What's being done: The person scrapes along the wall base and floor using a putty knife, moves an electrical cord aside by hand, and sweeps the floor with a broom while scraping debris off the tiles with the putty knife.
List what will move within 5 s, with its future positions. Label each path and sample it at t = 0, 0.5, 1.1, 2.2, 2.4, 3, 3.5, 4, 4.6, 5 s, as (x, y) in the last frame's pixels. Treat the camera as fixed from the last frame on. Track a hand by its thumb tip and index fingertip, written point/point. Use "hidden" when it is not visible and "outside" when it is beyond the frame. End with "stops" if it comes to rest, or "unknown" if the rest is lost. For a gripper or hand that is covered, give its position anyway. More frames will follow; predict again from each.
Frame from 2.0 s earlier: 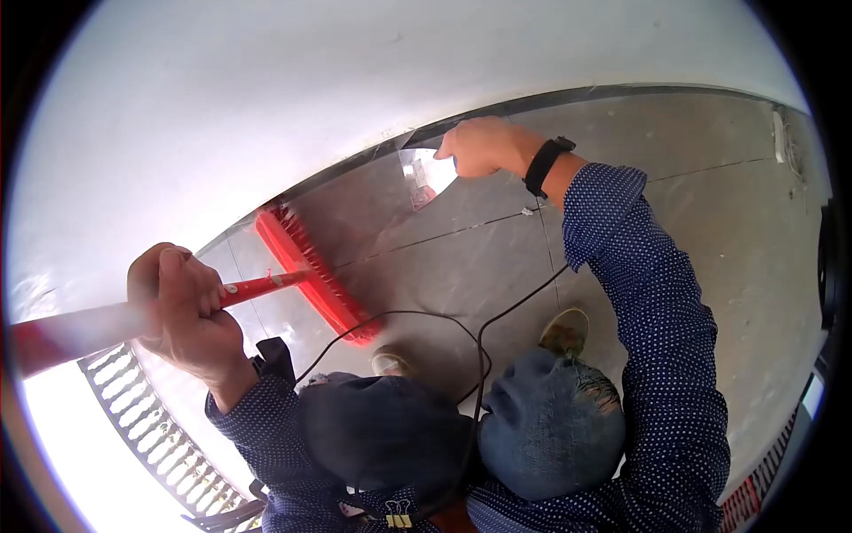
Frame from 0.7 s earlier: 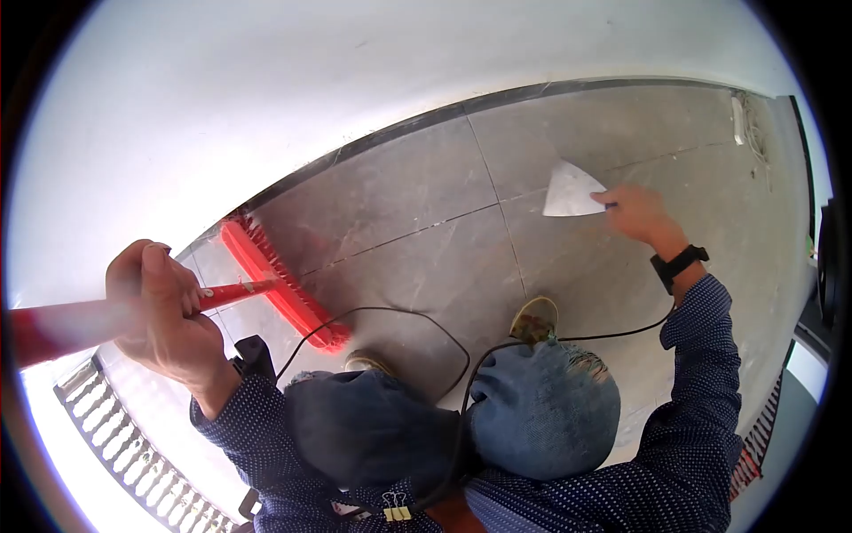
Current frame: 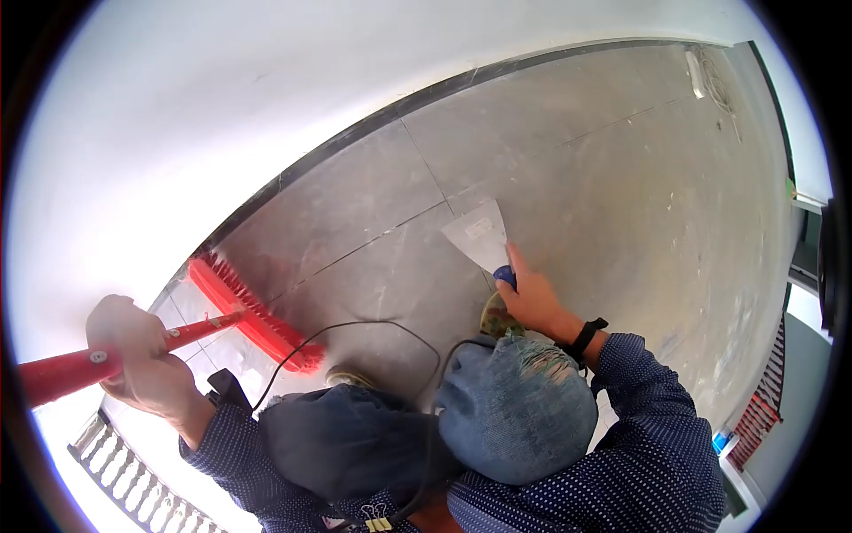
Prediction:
red broom: (213, 325) (220, 327) (242, 317) (259, 291) (261, 289) (260, 289) (259, 288) (260, 284) (264, 280) (268, 283)
putty knife with blue handle: (490, 253) (511, 223) (484, 122) (533, 91) (490, 114) (531, 93) (553, 86) (584, 71) (614, 65) (618, 65)
left hand: (117, 309)/(123, 297) (125, 297)/(130, 289) (143, 277)/(151, 275) (157, 242)/(168, 277) (161, 248)/(169, 282) (162, 252)/(172, 276) (163, 245)/(172, 270) (172, 236)/(178, 261) stops
right hand: (502, 281)/(512, 245) (499, 243)/(521, 222) (468, 144)/(482, 123) (523, 92)/(520, 92) (482, 122)/(481, 107) (505, 108)/(509, 96) (546, 89)/(537, 94) (578, 75)/(575, 71) (611, 66)/(607, 60) (617, 63)/(614, 55)

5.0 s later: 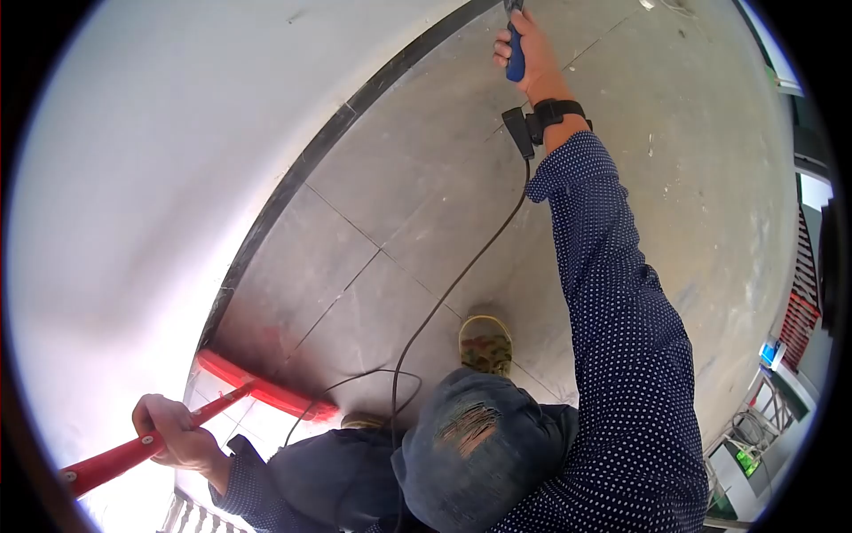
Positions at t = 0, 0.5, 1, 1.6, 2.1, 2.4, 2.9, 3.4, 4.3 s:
red broom: (224, 401) (219, 403) (218, 403) (217, 402) (217, 403) (216, 407) (194, 339) (331, 313) hidden
putty knife with blue handle: (514, 16) outside (443, 64) (459, 54) (462, 54) (455, 65) (404, 130) (636, 165) hidden
left hand: (151, 397)/(164, 408) (153, 400)/(166, 413) (156, 403)/(174, 409) (155, 393)/(163, 391) (158, 393)/(163, 388) (160, 395)/(174, 400) (226, 335)/(228, 340) (304, 371)/(297, 372) outside
right hand: (509, 15)/(506, 5) outside/(511, 1) (449, 72)/(433, 87) (456, 61)/(452, 57) (460, 60)/(453, 58) (460, 71)/(454, 89) (391, 156)/(402, 147) (644, 173)/(578, 177) unknown

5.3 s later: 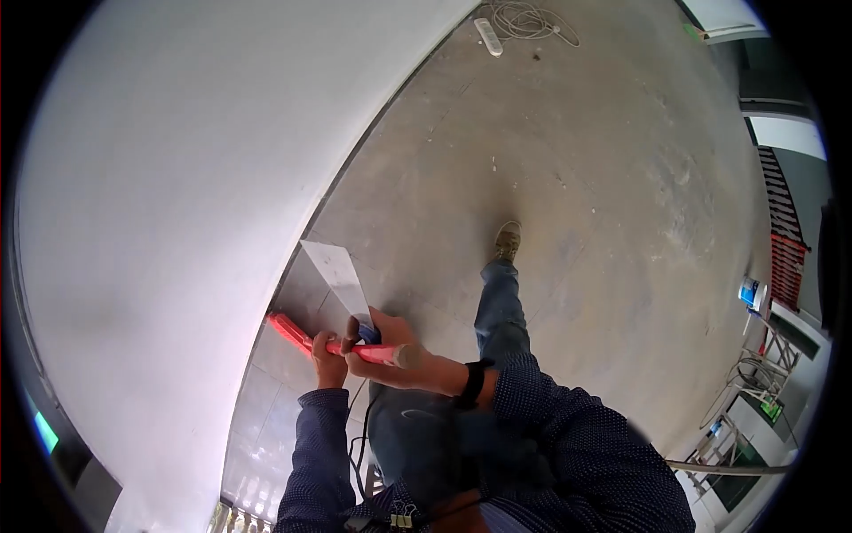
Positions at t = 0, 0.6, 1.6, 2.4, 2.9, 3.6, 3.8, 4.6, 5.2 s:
red broom: (333, 346) (566, 84) (553, 209) (712, 157) (672, 159) (742, 136) (737, 113) (675, 110) (661, 157)
putty knife with blue handle: (350, 296) (714, 91) (683, 173) (798, 221) (769, 185) (816, 208) (798, 174) (744, 146) (752, 205)
left hand: (346, 340)/(337, 338) (580, 111)/(581, 100) (536, 227)/(537, 220) (728, 181)/(728, 175) (665, 186)/(666, 184) (666, 156)/(662, 141) (612, 120)/(605, 115) (548, 45)/(538, 34) (534, 37)/(532, 18)
right hand: (351, 354)/(355, 338) (701, 94)/(702, 91) (657, 218)/(660, 207) (788, 220)/(784, 217) (759, 204)/(757, 198) (801, 207)/(801, 205) (783, 167)/(783, 166) (744, 140)/(739, 143) (755, 199)/(755, 201)

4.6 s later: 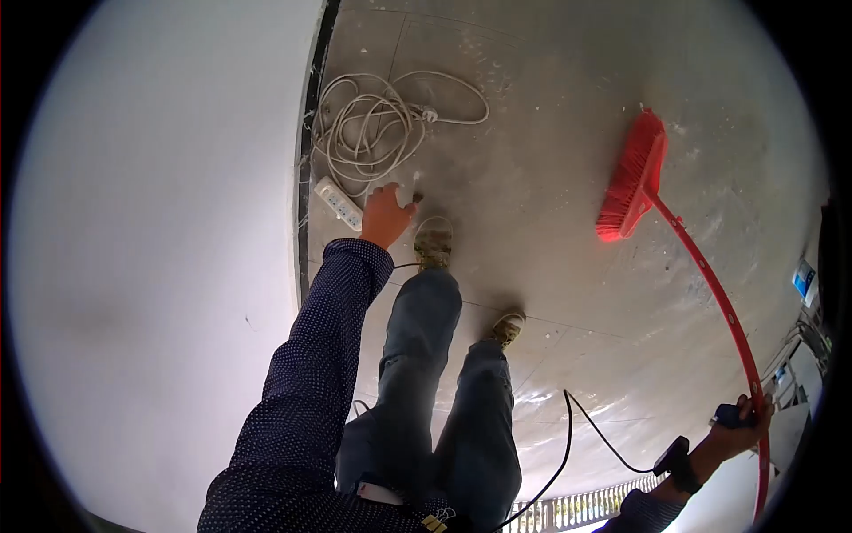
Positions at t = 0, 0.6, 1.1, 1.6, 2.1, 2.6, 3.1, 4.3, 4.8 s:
red broom: (692, 251) (681, 240) (683, 240) (682, 238) (675, 226) (681, 240) (738, 368) outside outside
putty knife with blue handle: (759, 418) (740, 443) (737, 440) (740, 434) (739, 419) (766, 406) (786, 413) outside outside
white power strip with cord: (369, 136) (374, 130) (380, 147) (380, 144) (367, 170) (357, 218) (279, 471) outside outside
left hand: (413, 207)/(395, 185) (413, 141)/(396, 104) (401, 158)/(400, 132) (405, 153)/(392, 127) (395, 175)/(389, 159) (366, 251)/(362, 243) (275, 505)/(261, 500) outside outside
right hand: (770, 405)/(764, 393) (749, 439)/(755, 431) (751, 432)/(758, 426) (759, 438)/(759, 426) (765, 410)/(761, 400) (774, 388)/(766, 380) (771, 391)/(767, 397) outside outside

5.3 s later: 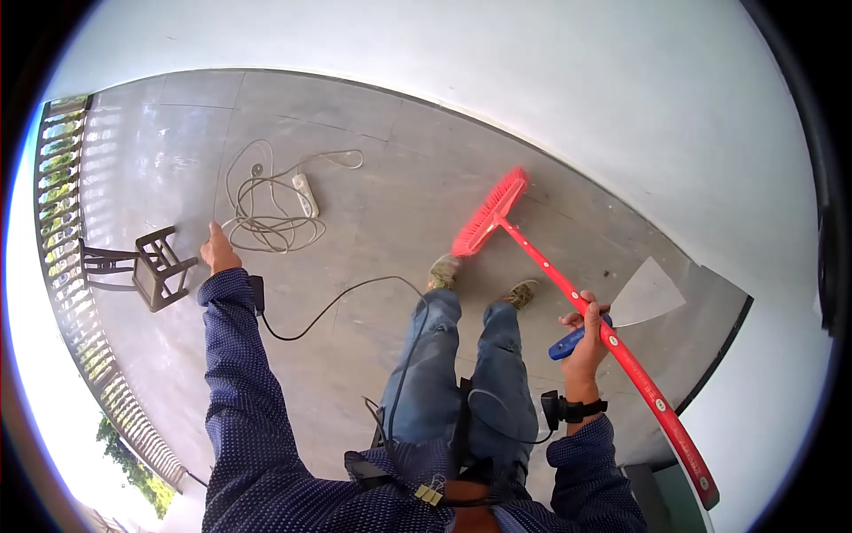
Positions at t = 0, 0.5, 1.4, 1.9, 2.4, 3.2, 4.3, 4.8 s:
red broom: (559, 281) (573, 293) (505, 260) (470, 298) (541, 365) (463, 361) (641, 394) (514, 423)
putty knife with blue handle: (626, 308) (637, 302) (522, 241) (443, 226) (512, 321) (424, 268) (602, 376) (445, 366)
white power strip with cord: (277, 207) (325, 186) stops
left hand: (214, 222)/(219, 233) (472, 295)/(472, 258) (631, 392)/(632, 381) outside outside outside (623, 468)/(605, 469) outside
right hand: (596, 303)/(590, 302) (596, 299)/(590, 298) (524, 240)/(485, 250) (412, 234)/(401, 243) (457, 334)/(450, 342) (383, 269)/(382, 282) (603, 359)/(600, 363) (422, 362)/(415, 369)

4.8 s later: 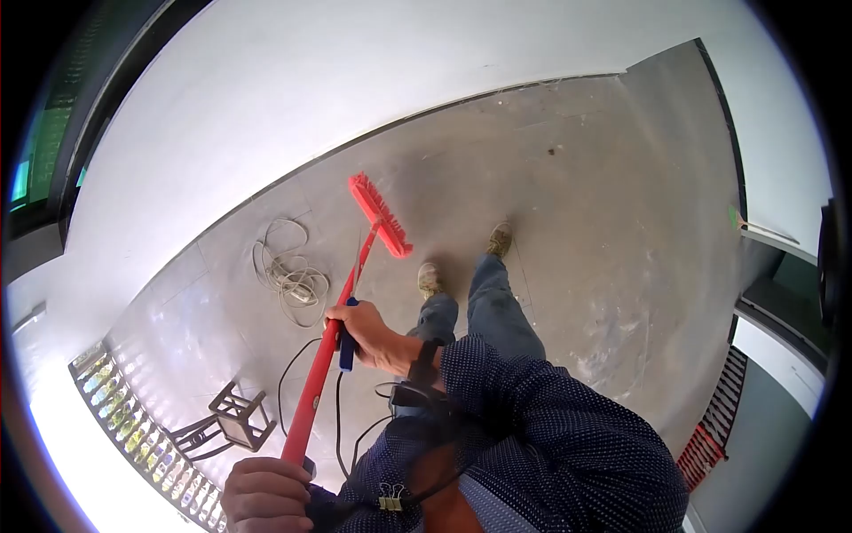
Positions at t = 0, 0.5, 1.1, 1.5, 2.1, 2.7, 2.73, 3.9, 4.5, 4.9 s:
red broom: (346, 293) (467, 237) (607, 144) (655, 114) (645, 66) (682, 116) (682, 114) (718, 133) (721, 138) (701, 121)
putty knife with blue handle: (351, 304) (443, 249) (545, 164) (579, 135) (578, 95) (629, 127) (627, 123) (673, 138) (684, 147) (662, 123)
left hand: outside/(303, 522) (323, 451)/(325, 444) (718, 235)/(672, 231) (788, 196)/(748, 204) (775, 128)/(743, 121) (774, 111)/(758, 124) (776, 123)/(762, 131) (791, 159)/(778, 166) (777, 174)/(772, 174) (751, 169)/(743, 170)
right hand: (329, 310)/(329, 317) (413, 255)/(411, 261) (531, 156)/(531, 160) (563, 121)/(565, 124) (564, 81)/(564, 83) (620, 112)/(617, 114) (618, 109)/(615, 111) (667, 124)/(667, 126) (677, 135)/(678, 137) (655, 112)/(657, 115)

